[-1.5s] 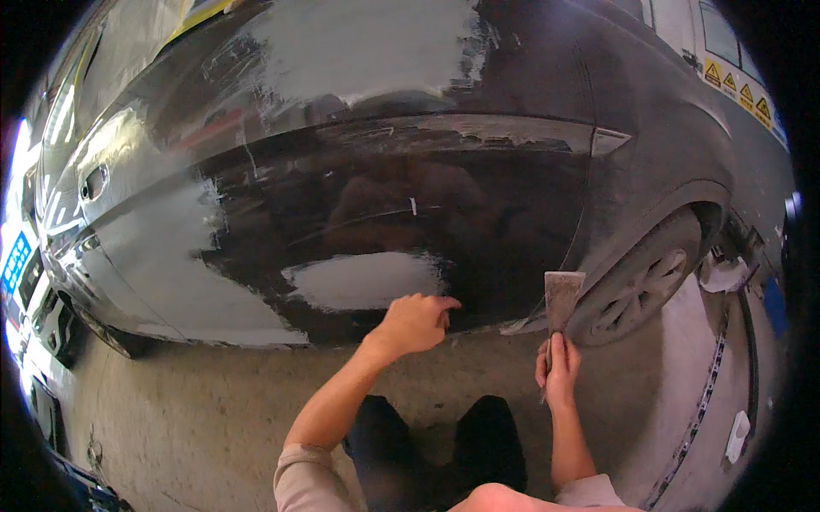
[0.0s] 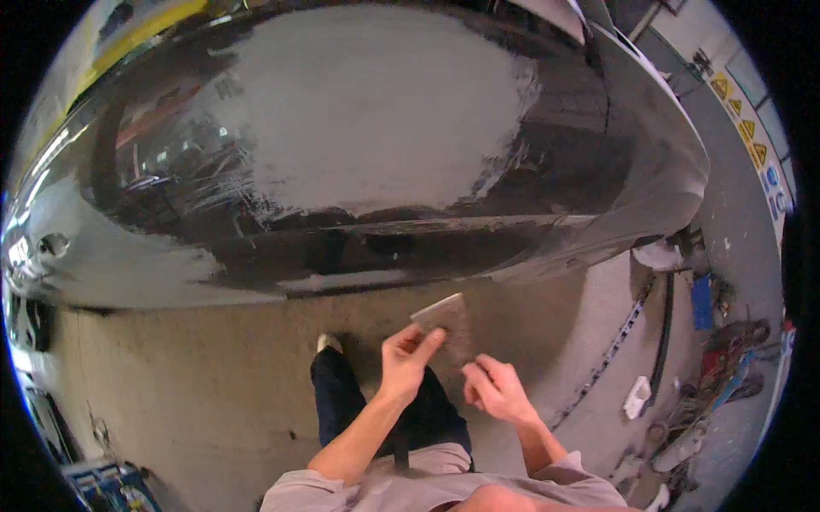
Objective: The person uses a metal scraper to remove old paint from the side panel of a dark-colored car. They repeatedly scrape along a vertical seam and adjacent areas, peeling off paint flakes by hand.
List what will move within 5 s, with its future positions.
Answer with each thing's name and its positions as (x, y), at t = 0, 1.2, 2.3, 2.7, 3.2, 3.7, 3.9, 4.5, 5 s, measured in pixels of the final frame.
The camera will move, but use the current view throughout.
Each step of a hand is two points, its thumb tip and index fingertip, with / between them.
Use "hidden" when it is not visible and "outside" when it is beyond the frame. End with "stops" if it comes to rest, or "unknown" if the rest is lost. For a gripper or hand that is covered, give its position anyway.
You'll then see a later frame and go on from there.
metal scraper with steel handle: (459, 348) (518, 186) (480, 212) (501, 216) (515, 226) (432, 220) (441, 231) (507, 215) (445, 212)
left hand: (440, 334)/(437, 321) (563, 216)/(500, 204) (498, 212)/(470, 204) (517, 219)/(485, 209) (528, 223)/(493, 216) (489, 224)/(438, 218) (489, 229)/(437, 222) (548, 215)/(497, 213) (502, 217)/(442, 215)
right hand: (467, 373)/(465, 378) (498, 238)/(521, 218) (440, 247)/(476, 227) (459, 249)/(497, 229) (467, 268)/(508, 236) (403, 270)/(446, 237) (402, 271)/(446, 241) (464, 255)/(502, 230) (407, 242)/(451, 222)

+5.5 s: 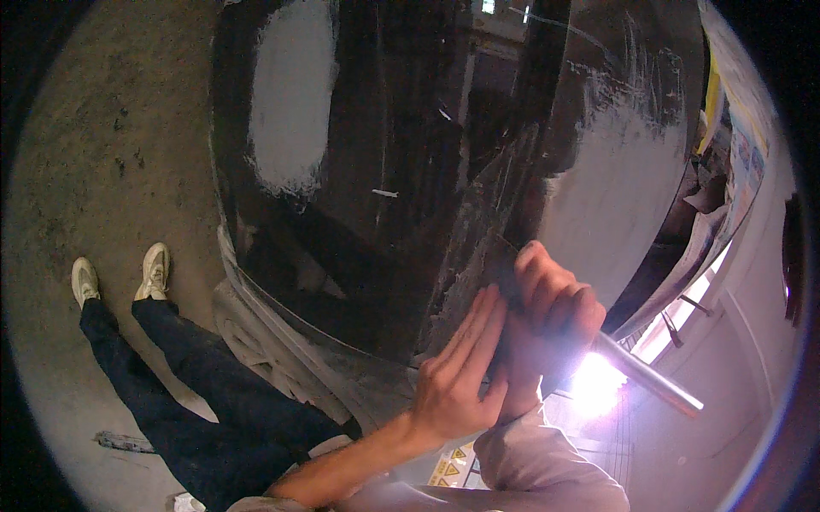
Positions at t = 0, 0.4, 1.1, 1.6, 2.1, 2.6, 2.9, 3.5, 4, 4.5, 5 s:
metal scraper with steel handle: (564, 320) (535, 365) (569, 333) (555, 333) (569, 322) (547, 350) (545, 352) (529, 358) (496, 397) (555, 345) (538, 336)
left hand: (502, 365)/(493, 302) (484, 396)/(486, 348) (470, 266)/(459, 262) (466, 266)/(456, 265) (456, 267)/(448, 263) (453, 289)/(443, 285) (471, 346)/(481, 356) (471, 322)/(473, 339) (448, 365)/(452, 376) (486, 308)/(494, 323) (474, 308)/(474, 329)
right hand: (584, 304)/(556, 326) (553, 349)/(535, 371) (607, 326)/(559, 352) (577, 311)/(541, 341) (581, 305)/(556, 329) (550, 344)/(537, 354) (548, 348)/(536, 358) (535, 348)/(519, 359) (496, 395)/(494, 398) (584, 349)/(544, 354) (561, 327)/(529, 342)

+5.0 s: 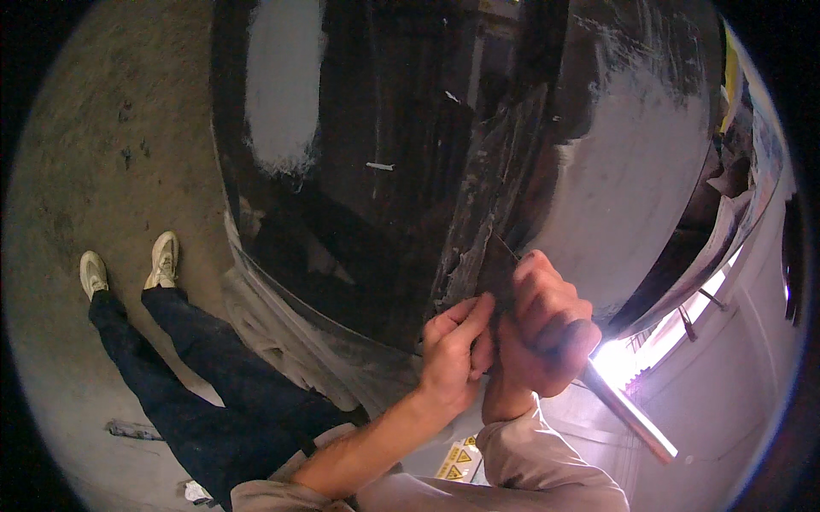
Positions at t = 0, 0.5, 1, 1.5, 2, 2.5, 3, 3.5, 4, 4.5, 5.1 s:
metal scraper with steel handle: (553, 333) (518, 379) (583, 375) (580, 324) (565, 328) (574, 358) (585, 308) (556, 342) (549, 341) (566, 323) (587, 344)
ragged gray paint strip: hidden hidden hidden hidden hidden (474, 249) (478, 229) (460, 240) (452, 241) (446, 242) (449, 276)
left hand: (484, 297)/(484, 320) (460, 340)/(465, 355) (473, 261)/(457, 256) (471, 264)/(463, 259) (465, 263)/(459, 255) (472, 253)/(456, 245) (470, 241)/(462, 237) (453, 245)/(443, 244) (443, 238)/(433, 237) (433, 228)/(426, 230) (434, 257)/(429, 253)
right hand: (581, 327)/(544, 340) (526, 377)/(518, 382) (613, 369)/(574, 385) (617, 301)/(566, 333) (589, 307)/(553, 332) (596, 340)/(559, 365) (618, 290)/(568, 315) (578, 324)/(543, 351) (568, 322)/(541, 346) (584, 309)/(552, 334) (643, 370)/(578, 370)

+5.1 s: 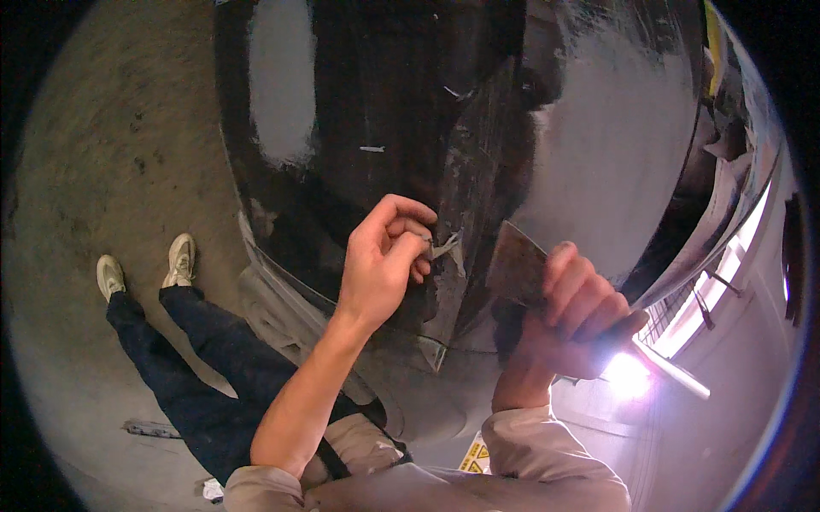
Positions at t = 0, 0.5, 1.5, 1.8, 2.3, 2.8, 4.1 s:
metal scraper with steel handle: (583, 307) (565, 327) (541, 307) (521, 330) (547, 313) (529, 309) (538, 345)
ragged gray paint strip: (445, 248) (455, 244) (443, 242) (437, 244) (438, 236) (429, 232) (445, 265)
left hand: (429, 230)/(424, 227) (455, 271)/(444, 271) (425, 261)/(419, 259) (421, 266)/(414, 263) (454, 255)/(433, 254) (440, 251)/(427, 251) (441, 289)/(429, 272)
right hand: (644, 332)/(578, 337) (608, 360)/(557, 341) (543, 297)/(535, 317) (511, 321)/(514, 334) (553, 304)/(542, 323) (519, 294)/(521, 313) (540, 348)/(534, 353)

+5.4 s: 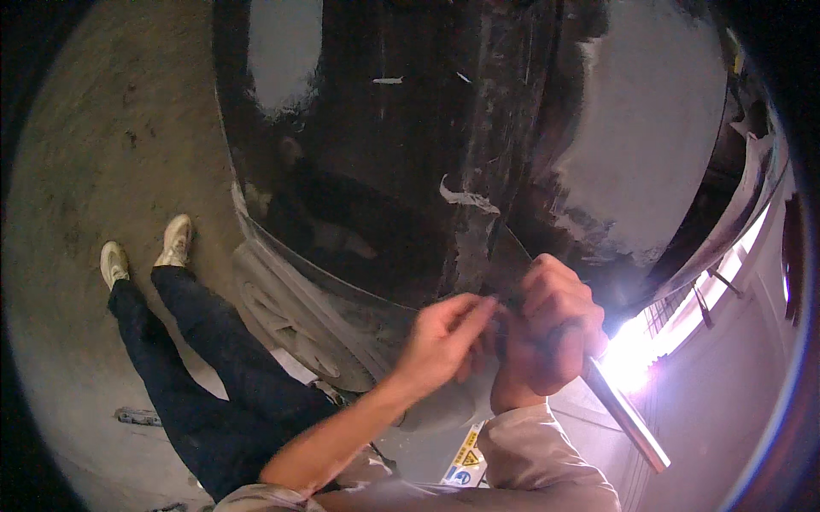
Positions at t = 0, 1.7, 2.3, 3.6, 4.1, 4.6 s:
metal scraper with steel handle: (561, 339) (619, 352) (609, 334) (659, 308) (687, 294) (686, 276)
ragged gray paint strip: (466, 198) (466, 198) (466, 198) (466, 198) (466, 198) (545, 175)
left hand: (488, 295)/(494, 312) (491, 249)/(482, 242) (527, 286)/(534, 309) (558, 260)/(554, 273) (553, 213)/(541, 203) (545, 209)/(534, 201)
right hand: (565, 331)/(554, 335) (626, 359)/(606, 362) (618, 327)/(603, 337) (684, 303)/(657, 320) (690, 284)/(664, 294) (716, 261)/(660, 284)

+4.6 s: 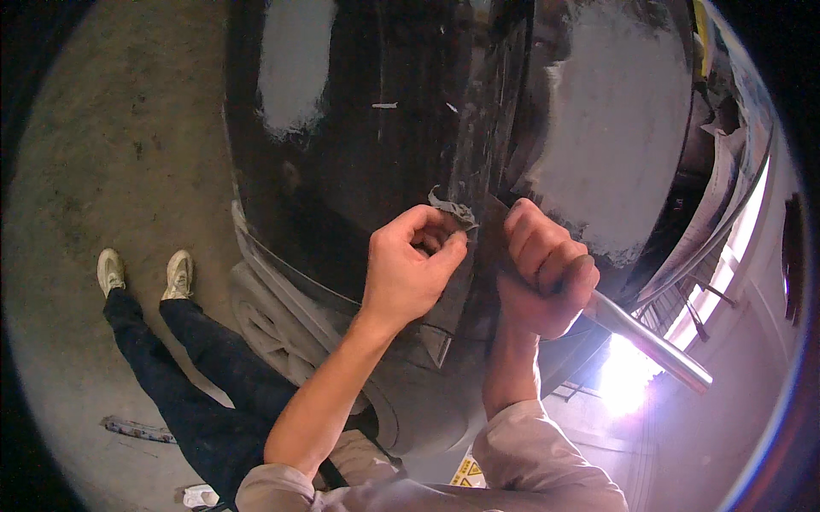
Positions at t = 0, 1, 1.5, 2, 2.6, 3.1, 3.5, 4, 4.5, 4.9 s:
metal scraper with steel handle: (561, 282) (589, 310) (587, 284) (581, 284) (577, 291) (580, 281) (573, 292) (545, 288) (540, 288) (536, 290)
ragged gray paint strip: (455, 211) (472, 205) (475, 203) (472, 202) (478, 205) (473, 204) (464, 202) (438, 207) (439, 210) (445, 225)
left hand: (456, 237)/(449, 232) (467, 232)/(458, 227) (480, 225)/(468, 224) (468, 218)/(460, 221) (474, 223)/(465, 226) (466, 221)/(458, 221) (455, 219)/(447, 222) (433, 220)/(422, 225) (424, 228)/(416, 229) (425, 243)/(417, 243)
right hand: (584, 266)/(545, 290) (614, 290)/(572, 318) (608, 265)/(572, 294) (589, 253)/(563, 288) (594, 267)/(562, 297) (584, 266)/(564, 291) (568, 260)/(550, 288) (554, 257)/(534, 290) (546, 253)/(532, 289) (537, 260)/(527, 292)

